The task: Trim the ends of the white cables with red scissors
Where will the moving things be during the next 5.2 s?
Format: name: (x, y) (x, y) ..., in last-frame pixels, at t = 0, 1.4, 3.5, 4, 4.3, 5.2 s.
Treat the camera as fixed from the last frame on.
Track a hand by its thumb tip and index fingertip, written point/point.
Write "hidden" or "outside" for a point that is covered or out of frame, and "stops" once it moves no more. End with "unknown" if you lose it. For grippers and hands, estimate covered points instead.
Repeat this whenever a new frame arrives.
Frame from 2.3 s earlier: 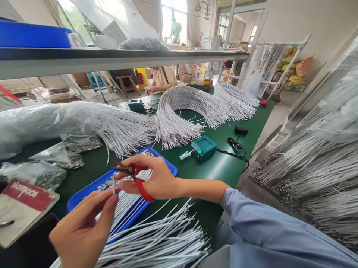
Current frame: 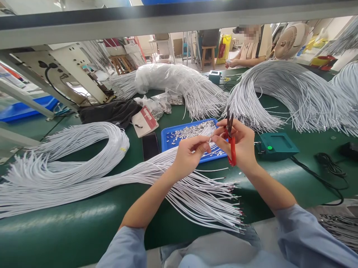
red-handled scissors: (231, 138) (216, 148) (227, 150) (230, 133) (227, 136) (230, 136)
left hand: (212, 143)/(214, 144) (203, 141)/(208, 144) (211, 143)/(212, 146) (211, 141)/(211, 144) (208, 141)/(209, 151) (214, 145)/(214, 150)
right hand: (210, 139)/(216, 128) (207, 148)/(201, 137) (214, 140)/(216, 135) (213, 134)/(216, 125) (207, 139)/(213, 129) (210, 143)/(216, 129)

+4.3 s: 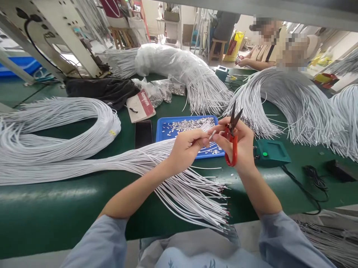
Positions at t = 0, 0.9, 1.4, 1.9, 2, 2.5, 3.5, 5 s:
red-handled scissors: (232, 136) (235, 137) (235, 139) (234, 140) (230, 143) (218, 144) (235, 139) (234, 138)
single white cable: (210, 138) (212, 140) (212, 142) (205, 132) (203, 132) (202, 136) (208, 135) (212, 139)
left hand: (209, 138)/(208, 149) (215, 143)/(214, 148) (218, 142)/(209, 153) (208, 135)/(207, 141) (206, 133)/(206, 138) (206, 136)/(209, 138) (215, 140)/(208, 143) (213, 140)/(212, 146)
right hand: (210, 135)/(218, 127) (212, 141)/(221, 126) (212, 143)/(219, 130) (217, 137)/(221, 124) (216, 139)/(217, 128) (209, 145)/(207, 134) (218, 135)/(221, 128) (214, 138)/(221, 128)

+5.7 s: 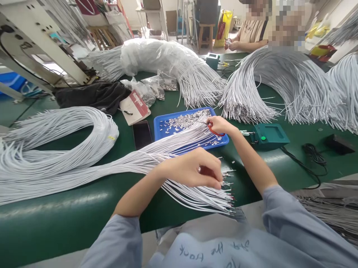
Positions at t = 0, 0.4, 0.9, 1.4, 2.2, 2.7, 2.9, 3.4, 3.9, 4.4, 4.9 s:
red-handled scissors: (213, 127) (218, 118) (234, 108) (243, 106) (218, 124) (218, 123) (218, 116) (216, 115) (222, 121) (218, 124) (219, 120)
single white cable: hidden hidden (192, 135) (207, 133) (200, 127) (201, 127) (200, 125) (196, 120) (203, 125) (200, 124) (199, 124)
left hand: (223, 191)/(216, 195) (196, 143)/(196, 146) (185, 142)/(187, 144) (209, 135)/(206, 142) (208, 128)/(202, 134) (209, 128)/(203, 134) (205, 124)/(201, 129) (197, 122)/(199, 125) (206, 128)/(205, 132) (203, 125)/(201, 128) (205, 124)/(202, 129)
right hand: (212, 128)/(206, 127) (213, 116)/(211, 111) (221, 106)/(226, 102) (227, 102)/(234, 97) (198, 128)/(208, 117) (201, 127)/(208, 117) (206, 119)/(210, 110) (206, 113)/(209, 109) (201, 123)/(212, 113) (198, 125)/(207, 117) (201, 122)/(209, 114)

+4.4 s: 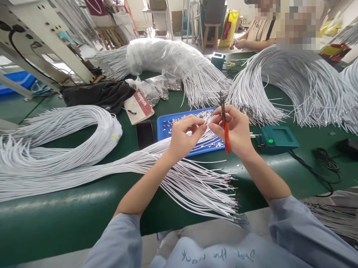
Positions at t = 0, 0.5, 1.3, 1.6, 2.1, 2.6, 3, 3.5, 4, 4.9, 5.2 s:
red-handled scissors: (225, 125) (227, 121) (230, 122) (229, 123) (229, 122) (217, 132) (217, 132) (218, 133) (231, 120) (229, 124) (230, 120)
right hand: (205, 126)/(214, 117) (207, 123)/(216, 115) (209, 125)/(218, 117) (208, 124)/(217, 116) (210, 122)/(216, 115) (210, 135)/(204, 123) (210, 135)/(202, 123) (210, 134)/(202, 125) (212, 122)/(217, 114) (208, 127)/(216, 118) (212, 122)/(219, 114)

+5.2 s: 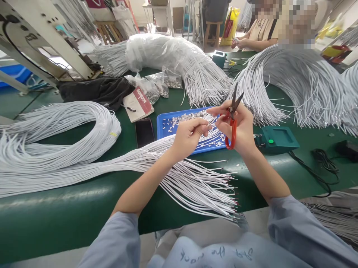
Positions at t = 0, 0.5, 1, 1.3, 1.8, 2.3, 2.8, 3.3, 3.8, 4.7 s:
red-handled scissors: (232, 119) (229, 122) (223, 116) (222, 117) (232, 107) (233, 107) (240, 105) (235, 108) (229, 120) (227, 121)
single white cable: (209, 127) (209, 124) (214, 138) (230, 181) hidden hidden hidden hidden hidden hidden
single white cable: hidden hidden hidden hidden hidden (201, 139) (204, 134) (211, 126) (208, 124) (210, 123)
left hand: (212, 124)/(209, 134) (214, 126)/(210, 133) (218, 140)/(215, 146) (227, 188)/(225, 190) (199, 143)/(199, 144) (192, 145)/(196, 147) (204, 137)/(201, 142) (213, 128)/(209, 137) (211, 127)/(208, 130) (215, 126)/(211, 128)
right hand: (213, 121)/(221, 113) (210, 123)/(218, 114) (218, 117)/(216, 110) (220, 117)/(216, 112) (225, 107)/(226, 102) (225, 108)/(225, 103) (229, 100)/(233, 98) (224, 107)/(226, 100) (209, 124)/(216, 114) (213, 121)/(215, 113)

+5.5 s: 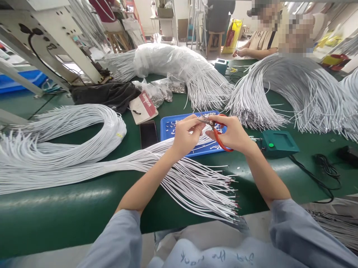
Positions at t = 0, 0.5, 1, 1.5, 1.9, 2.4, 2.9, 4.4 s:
red-handled scissors: (215, 130) (217, 132) (229, 123) (227, 124) (228, 123) (227, 123) (228, 122) (225, 125)
single white cable: (202, 122) (203, 123) (209, 124) (211, 126) (211, 125) (211, 125) (212, 127) (207, 124)
left hand: (205, 123)/(209, 128) (208, 124)/(209, 130) (213, 126)/(211, 132) (215, 127)/(211, 132) (213, 127)/(212, 131) (215, 127)/(212, 132) (212, 129)/(214, 133) (211, 124)/(208, 131)
right hand: (207, 133)/(202, 121) (208, 133)/(202, 124) (210, 125)/(216, 117) (210, 125)/(216, 117) (213, 125)/(216, 116) (215, 126)/(217, 117) (215, 127)/(216, 116) (209, 125)/(213, 115)

